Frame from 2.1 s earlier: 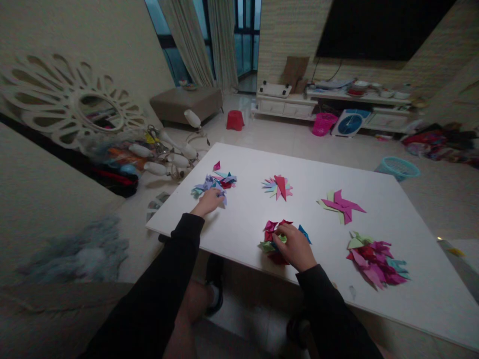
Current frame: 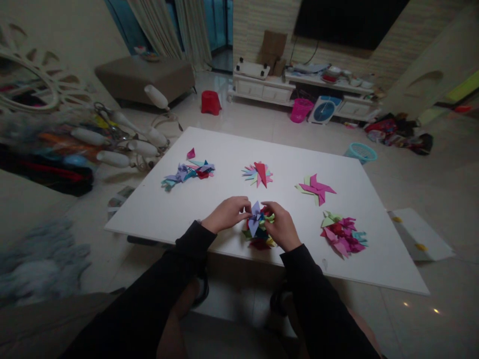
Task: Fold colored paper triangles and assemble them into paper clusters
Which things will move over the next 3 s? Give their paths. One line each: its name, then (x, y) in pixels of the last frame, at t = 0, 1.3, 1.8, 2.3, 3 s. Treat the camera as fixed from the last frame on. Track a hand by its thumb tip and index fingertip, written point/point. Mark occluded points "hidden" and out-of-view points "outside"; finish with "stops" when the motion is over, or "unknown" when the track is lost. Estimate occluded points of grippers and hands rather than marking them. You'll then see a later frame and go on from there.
right hand: (269, 220)/(261, 205) (263, 221)/(258, 221) (263, 221)/(259, 221) (263, 221)/(259, 221) (268, 220)/(265, 220)

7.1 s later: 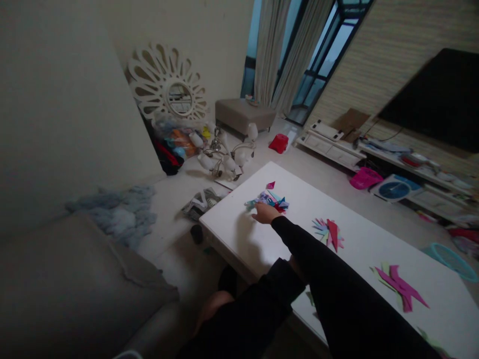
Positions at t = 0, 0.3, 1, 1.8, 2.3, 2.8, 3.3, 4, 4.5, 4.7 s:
light teal paper crane: (251, 205) (271, 218) (382, 282) (382, 280) (381, 281) (376, 282) (382, 294) (377, 285) (384, 289) (385, 289)
right hand: (253, 216)/(254, 211) (283, 219)/(282, 221) (401, 295)/(407, 295) (389, 296)/(389, 294) (386, 296)/(388, 287) (383, 295)/(385, 285) (382, 299)/(380, 289) (381, 296)/(378, 293) (387, 296)/(386, 291) (387, 296)/(386, 292)

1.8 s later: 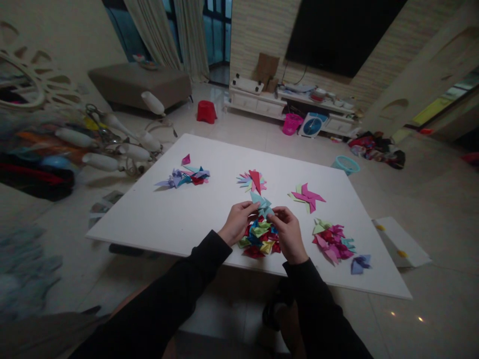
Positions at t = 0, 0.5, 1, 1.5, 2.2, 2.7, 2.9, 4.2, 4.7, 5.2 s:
light teal paper crane: (262, 204) (262, 205) (262, 208) (264, 215) (262, 210) (267, 210) (268, 210) (263, 211) stops
left hand: (264, 204)/(261, 209) (265, 207)/(261, 207) (260, 206)/(256, 193) (262, 209)/(266, 210) (256, 209)/(259, 203) (263, 219)/(262, 210) (265, 219)/(262, 211) (263, 211)/(263, 211) (266, 212)/(264, 211) (265, 214)/(264, 215)
right hand: (267, 215)/(272, 212) (267, 215)/(272, 207) (264, 216)/(269, 206) (263, 220)/(263, 212) (261, 218)/(262, 216) (267, 215)/(269, 211) (267, 215)/(269, 212) (266, 213)/(268, 209) (270, 210)/(271, 213) (268, 212)/(269, 215)

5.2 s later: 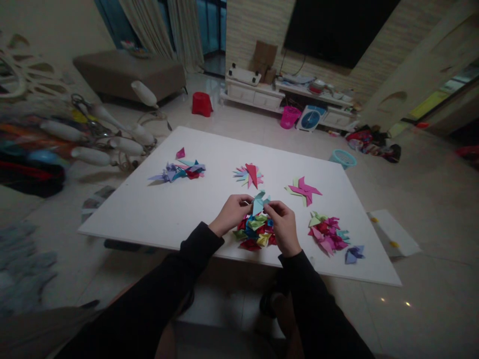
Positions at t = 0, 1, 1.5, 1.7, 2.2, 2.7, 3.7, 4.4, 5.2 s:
light teal paper crane: (259, 203) (361, 227) (351, 238) (349, 235) stops
shiny red folded paper: (193, 175) (193, 175) (193, 175) (193, 175) (193, 175) (191, 174) (275, 214) (264, 229) hidden
left hand: (261, 206)/(259, 207) (252, 217)/(250, 221) (249, 217)/(247, 221) (246, 218)/(246, 223) (228, 201)/(231, 206) (211, 187)/(211, 193) (244, 198)/(246, 201) (258, 207)/(257, 212) (244, 199)/(246, 201)
right hand: (264, 204)/(264, 208) (367, 231)/(369, 234) (359, 238)/(363, 243) (367, 233)/(371, 238) (240, 184)/(239, 183) (185, 181)/(185, 180) (277, 215)/(277, 216) (269, 227)/(267, 228) (234, 225)/(231, 225)

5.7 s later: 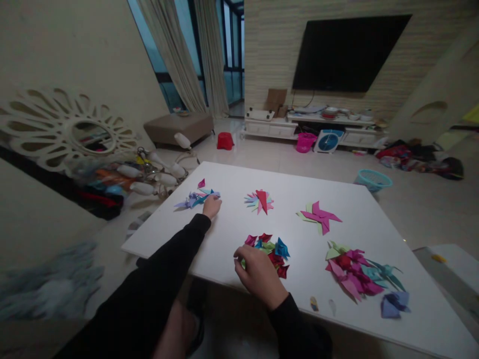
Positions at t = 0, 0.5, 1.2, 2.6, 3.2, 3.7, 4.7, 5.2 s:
small purple folded paper: (216, 195) (216, 196) (263, 225) (264, 240) hidden hidden hidden hidden
left hand: (220, 202)/(220, 200) (220, 203)/(219, 202) (257, 233)/(262, 226) (244, 220)/(246, 219) (245, 224)/(249, 225) (250, 229)/(253, 225) (244, 227)/(248, 229) (242, 225)/(245, 230)
right hand: (238, 261)/(234, 262) (241, 262)/(239, 264) (280, 235)/(276, 239) (268, 238)/(267, 241) (256, 237)/(252, 223) (240, 254)/(240, 223) (234, 255)/(235, 227) (232, 255)/(233, 225)

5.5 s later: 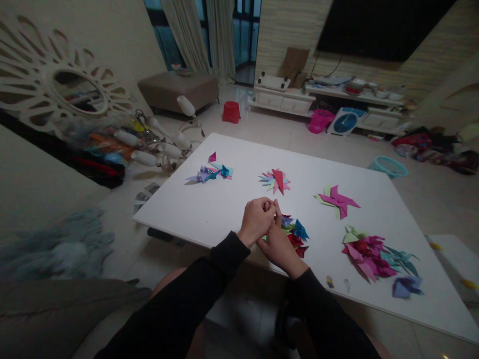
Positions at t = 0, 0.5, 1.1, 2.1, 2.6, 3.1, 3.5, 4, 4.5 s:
shiny blue folded paper: (224, 172) (224, 172) (224, 172) (224, 172) (224, 171) (260, 192) (293, 212) (283, 233) (276, 234)
left hand: (273, 205)/(276, 212) (286, 207)/(282, 209) (280, 203)/(280, 207) (242, 185)/(237, 172) (234, 178)/(230, 169) (238, 182)/(238, 174) (260, 193)/(263, 190) (271, 205)/(275, 202) (268, 202)/(272, 201)

